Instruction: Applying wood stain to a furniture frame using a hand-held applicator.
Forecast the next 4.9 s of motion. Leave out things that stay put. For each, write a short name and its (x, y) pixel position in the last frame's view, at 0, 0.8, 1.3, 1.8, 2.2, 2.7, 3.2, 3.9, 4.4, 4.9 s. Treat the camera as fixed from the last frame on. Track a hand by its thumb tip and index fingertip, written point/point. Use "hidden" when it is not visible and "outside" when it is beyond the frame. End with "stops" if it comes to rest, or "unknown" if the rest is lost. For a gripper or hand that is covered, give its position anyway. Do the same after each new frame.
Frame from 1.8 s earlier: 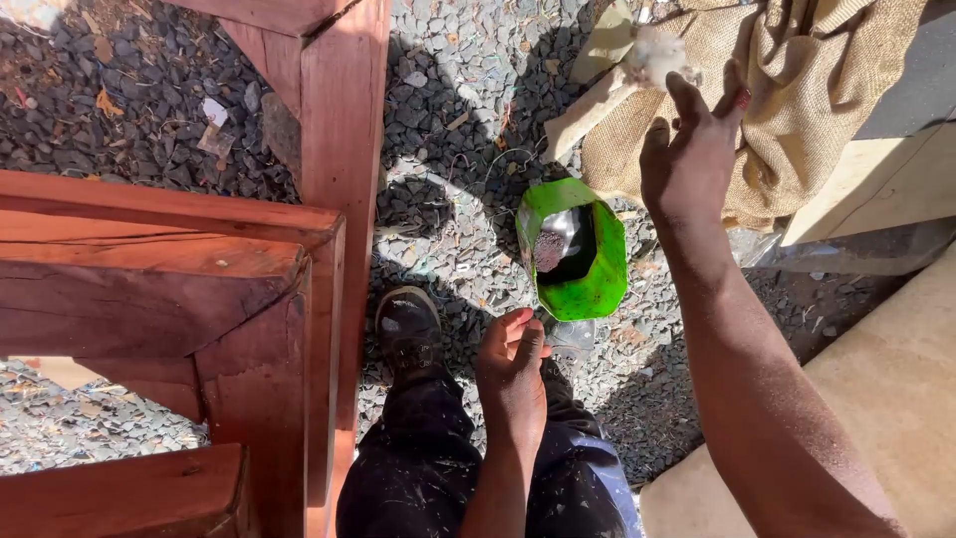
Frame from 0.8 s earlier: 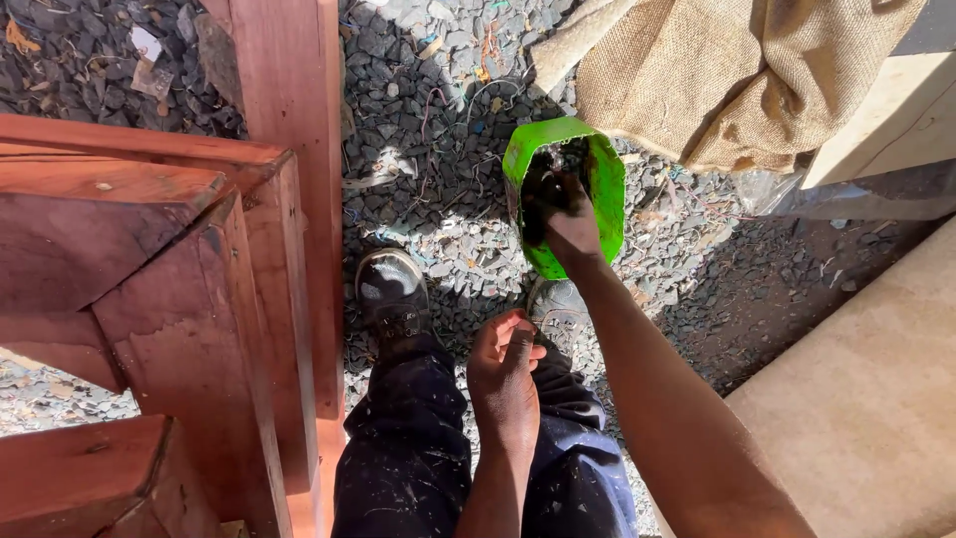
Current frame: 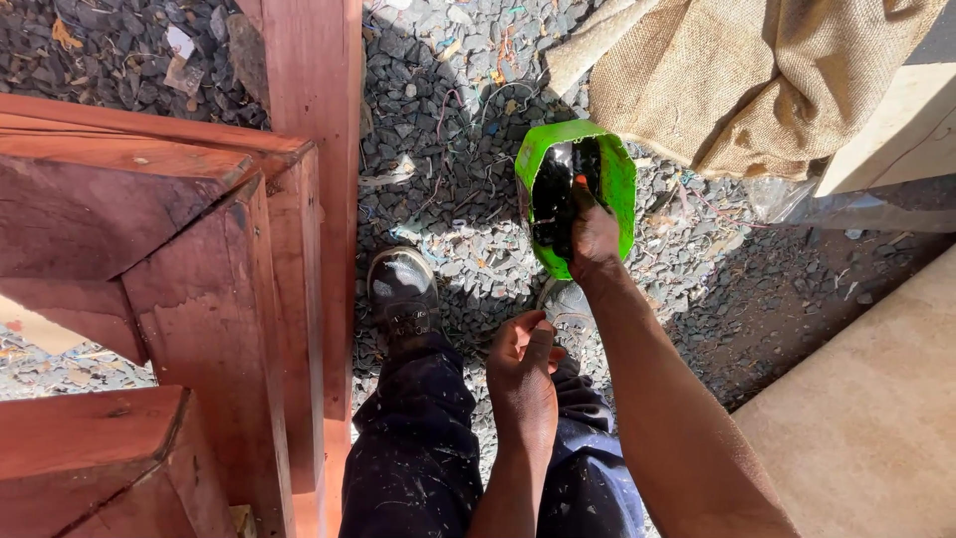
stain-soaked applicator rag: (562, 217) (566, 210) (574, 203) (579, 200) (576, 188) (579, 199) (574, 195) (572, 196) (561, 203) (574, 200)
left hand: (543, 325)/(548, 316) (538, 324)/(546, 313) (544, 314)/(553, 319) (534, 304)/(549, 300) (553, 312)/(556, 301) (535, 302)/(540, 327) (532, 303)/(545, 315) (529, 302)/(544, 309) (538, 305)/(542, 307) (508, 288)/(519, 288)
right hand: (570, 181)/(559, 187) (548, 202)/(557, 184) (560, 192)/(553, 189) (568, 186)/(591, 197) (553, 196)/(567, 176) (555, 206)/(572, 186) (560, 210)/(562, 176) (551, 195)/(564, 182) (546, 205)/(548, 188) (560, 194)/(564, 182)

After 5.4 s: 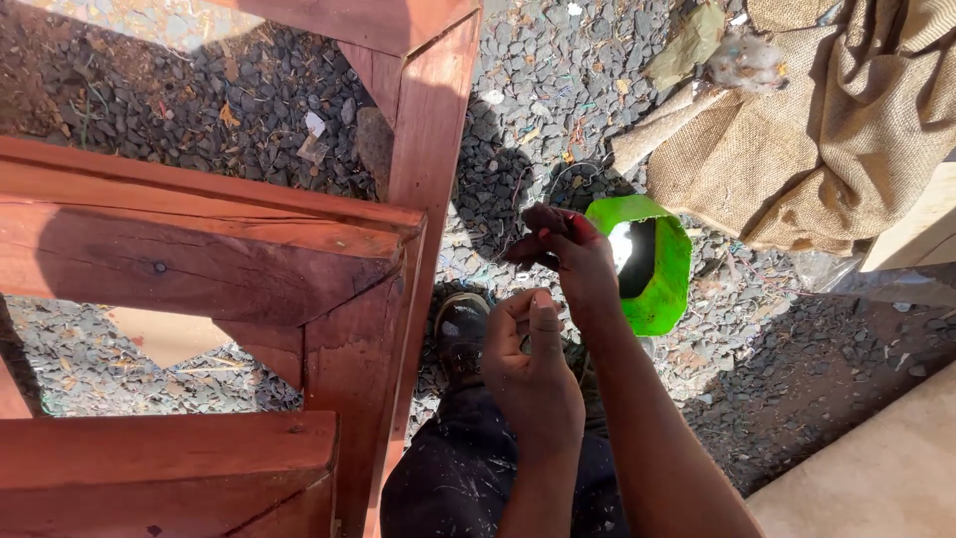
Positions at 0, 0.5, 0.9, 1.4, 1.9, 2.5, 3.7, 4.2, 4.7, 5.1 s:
stain-soaked applicator rag: (541, 238) (447, 256) (457, 186) (473, 65) (479, 25) (459, 160) (453, 229) (475, 56) (450, 206) (454, 198)
left hand: (541, 304)/(548, 302) (509, 260)/(512, 260) (457, 250)/(462, 244) (463, 255)/(470, 247) (470, 228)/(480, 225) (471, 227)/(481, 223) (458, 268)/(468, 264) (462, 287)/(470, 278) (459, 302)/(468, 296) (460, 311)/(468, 306)
right hand: (539, 237)/(529, 216) (447, 265)/(444, 263) (456, 201)/(439, 194) (456, 105)/(475, 37) (461, 68)/(453, 1) (439, 188)/(435, 131) (461, 255)/(457, 214) (455, 116)/(470, 41) (435, 236)/(432, 183) (443, 212)/(451, 175)

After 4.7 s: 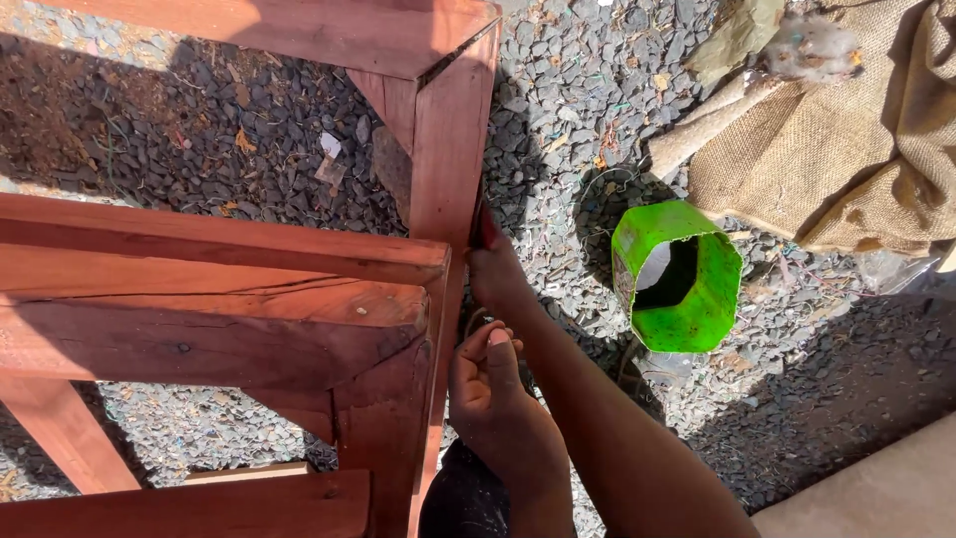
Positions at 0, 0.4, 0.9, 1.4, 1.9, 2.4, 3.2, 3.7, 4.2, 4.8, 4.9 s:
green cut-open plastic container: (675, 276) (675, 276) (675, 276) (680, 277) (676, 273) (684, 331) outside hidden hidden hidden hidden
stain-soaked applicator rag: (480, 221) (483, 212) (657, 304) hidden hidden hidden hidden outside hidden outside outside
left hand: (497, 340)/(505, 330) (498, 350)/(505, 340) (572, 378)/(577, 370) (628, 392)/(634, 386) (642, 394)/(644, 389) (643, 431)/(604, 399) unknown
right hand: (465, 256)/(460, 197) (473, 229)/(479, 187) (633, 323)/(642, 318) (707, 301)/(693, 340) (714, 305)/(745, 304) (740, 381)/(726, 395) unknown

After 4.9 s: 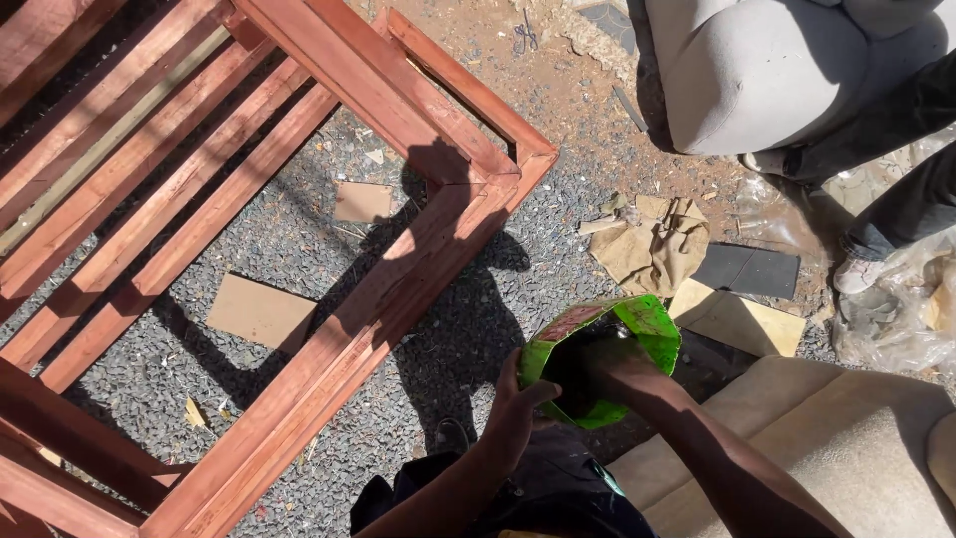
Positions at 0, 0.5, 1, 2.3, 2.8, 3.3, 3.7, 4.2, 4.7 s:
green cut-open plastic container: (599, 359) (476, 483) outside (783, 491) (780, 497) (770, 491) (718, 438) (640, 336) (618, 322)
stain-soaked applicator rag: (561, 343) (479, 424) (534, 483) (705, 434) (712, 445) (699, 444) (663, 409) (610, 342) (590, 320)
left hand: (554, 383)/(533, 343) (434, 525)/(418, 450) outside/(480, 534) (732, 530)/(675, 448) (733, 528)/(673, 447) (718, 521)/(658, 443) (664, 459)/(618, 398) (598, 351)/(559, 304) (574, 322)/(551, 285)
right hand: (588, 372)/(576, 355) (498, 454)/(496, 418) (549, 520)/(553, 499) (708, 453)/(721, 473) (731, 440)/(743, 468) (716, 464)/(723, 455) (689, 422)/(679, 405) (627, 347)/(627, 351) (598, 331)/(616, 327)

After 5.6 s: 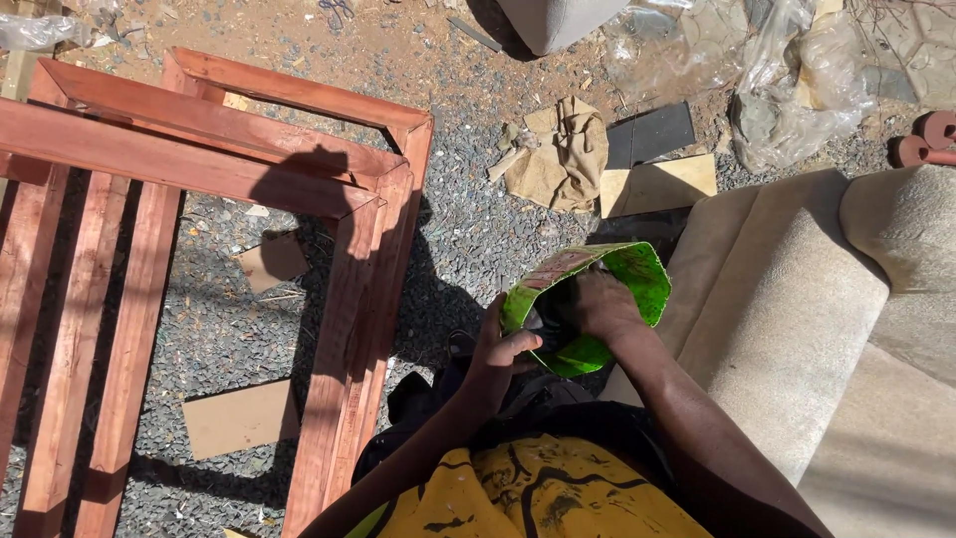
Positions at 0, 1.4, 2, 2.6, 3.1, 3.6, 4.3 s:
green cut-open plastic container: (586, 308) (698, 275) (720, 271) (711, 290) (660, 310) (582, 294) (631, 113)
stain-soaked applicator rag: (566, 300) (663, 273) (665, 259) (631, 269) (590, 284) (549, 287) (587, 149)
left hand: (542, 335)/(505, 291) (660, 317)/(609, 286) (707, 315)/(629, 290) (698, 338)/(615, 313) (656, 359)/(580, 330) (556, 348)/(516, 309) (607, 167)/(559, 154)
right hand: (569, 304)/(576, 299) (675, 275)/(685, 274) (674, 266)/(682, 253) (659, 234)/(652, 221) (598, 287)/(589, 281) (571, 283)/(581, 280) (609, 152)/(602, 140)

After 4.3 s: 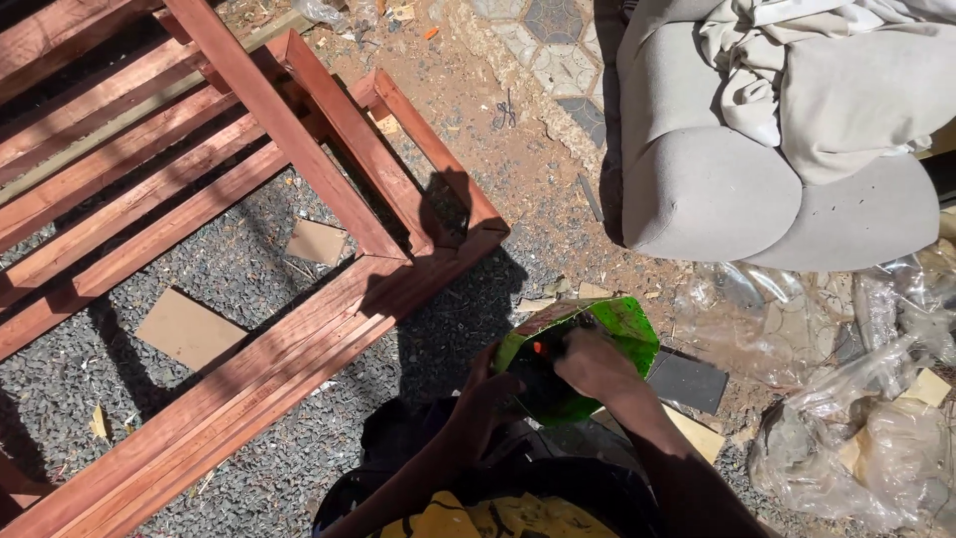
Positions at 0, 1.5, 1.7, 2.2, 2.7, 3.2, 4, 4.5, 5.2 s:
green cut-open plastic container: (577, 359) (565, 5) outside outside outside outside outside outside outside
stain-soaked applicator rag: (547, 356) (556, 29) outside outside outside outside outside outside outside
left hand: (518, 385)/(511, 344) (540, 25)/(508, 48) (554, 1)/(518, 26) outside outside outside outside outside outside
right hand: (558, 372)/(566, 358) (563, 29)/(571, 30) outside outside outside outside outside outside outside

